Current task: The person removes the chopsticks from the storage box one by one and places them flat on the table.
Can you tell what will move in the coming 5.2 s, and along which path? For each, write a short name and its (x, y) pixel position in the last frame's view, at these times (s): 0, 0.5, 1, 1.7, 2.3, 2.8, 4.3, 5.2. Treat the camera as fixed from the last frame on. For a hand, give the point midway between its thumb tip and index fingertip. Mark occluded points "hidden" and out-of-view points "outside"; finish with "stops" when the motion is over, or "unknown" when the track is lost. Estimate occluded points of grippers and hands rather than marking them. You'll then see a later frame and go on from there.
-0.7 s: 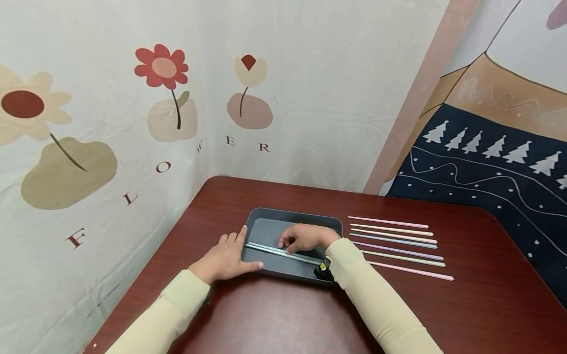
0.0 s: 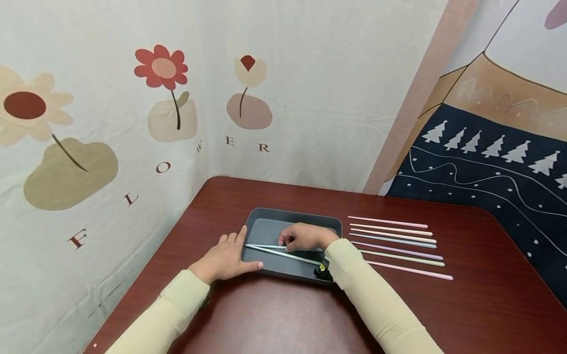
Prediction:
light blue chopstick: (289, 248) (289, 244) (289, 235) (304, 228) (350, 239) (389, 256) (405, 280) (406, 279)
right hand: (276, 250) (275, 244) (278, 236) (294, 231) (337, 239) (375, 256) (388, 278) (390, 278)

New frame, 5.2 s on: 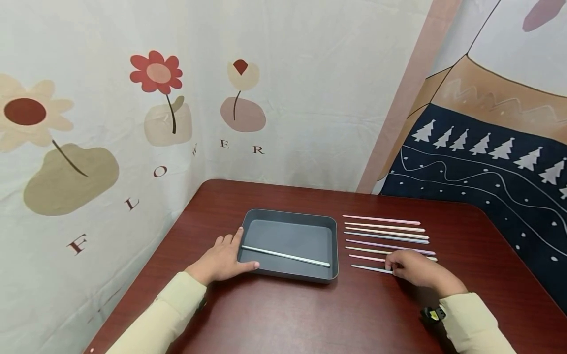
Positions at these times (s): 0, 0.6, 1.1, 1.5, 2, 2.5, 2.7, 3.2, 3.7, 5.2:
pale green chopstick: (285, 256) (285, 256) (285, 256) (285, 256) (285, 256) (285, 256) (285, 255) (284, 251) (284, 244) (353, 250)
right hand: (385, 274) (364, 252) (324, 240) (300, 233) (281, 238) (273, 251) (271, 255) (271, 253) (272, 244) (344, 252)

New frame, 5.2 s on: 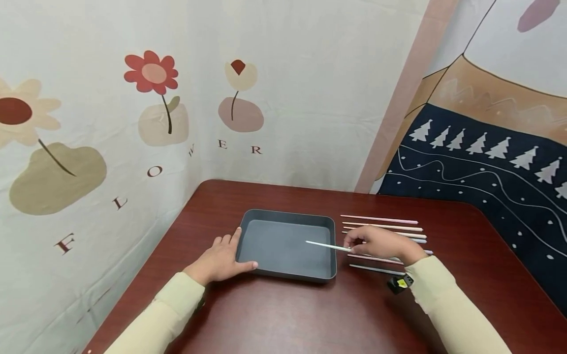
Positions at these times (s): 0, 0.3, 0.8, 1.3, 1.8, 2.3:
pale green chopstick: (351, 250) (374, 258) (399, 275) (401, 283) stops
right hand: (342, 252) (364, 260) (387, 276) (387, 284) stops

